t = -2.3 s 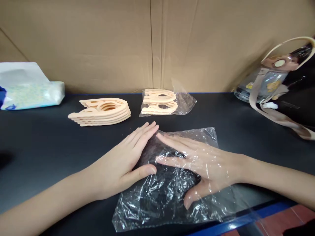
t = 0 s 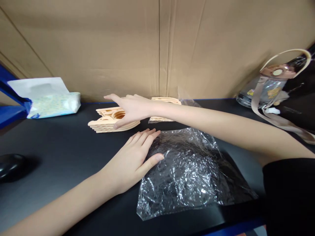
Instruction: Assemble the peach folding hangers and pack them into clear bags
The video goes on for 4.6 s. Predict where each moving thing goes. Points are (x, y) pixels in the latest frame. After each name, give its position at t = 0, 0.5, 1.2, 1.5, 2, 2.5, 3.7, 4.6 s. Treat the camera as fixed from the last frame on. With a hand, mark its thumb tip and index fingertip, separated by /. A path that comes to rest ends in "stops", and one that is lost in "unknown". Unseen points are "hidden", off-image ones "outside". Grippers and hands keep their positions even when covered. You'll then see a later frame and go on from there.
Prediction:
clear plastic bag: hidden (184, 171) (182, 170) (182, 173) (181, 171) (182, 168) (174, 169) (175, 169)
peach folding hanger: (113, 116) (149, 95) (229, 146) (201, 145) (196, 145) (180, 139) (163, 144) (159, 144)
right hand: (114, 127)/(103, 99) (152, 111)/(142, 74) (233, 160)/(222, 127) (207, 158)/(199, 126) (212, 153)/(206, 129) (192, 148)/(193, 123) (191, 145)/(185, 125) (192, 151)/(181, 125)

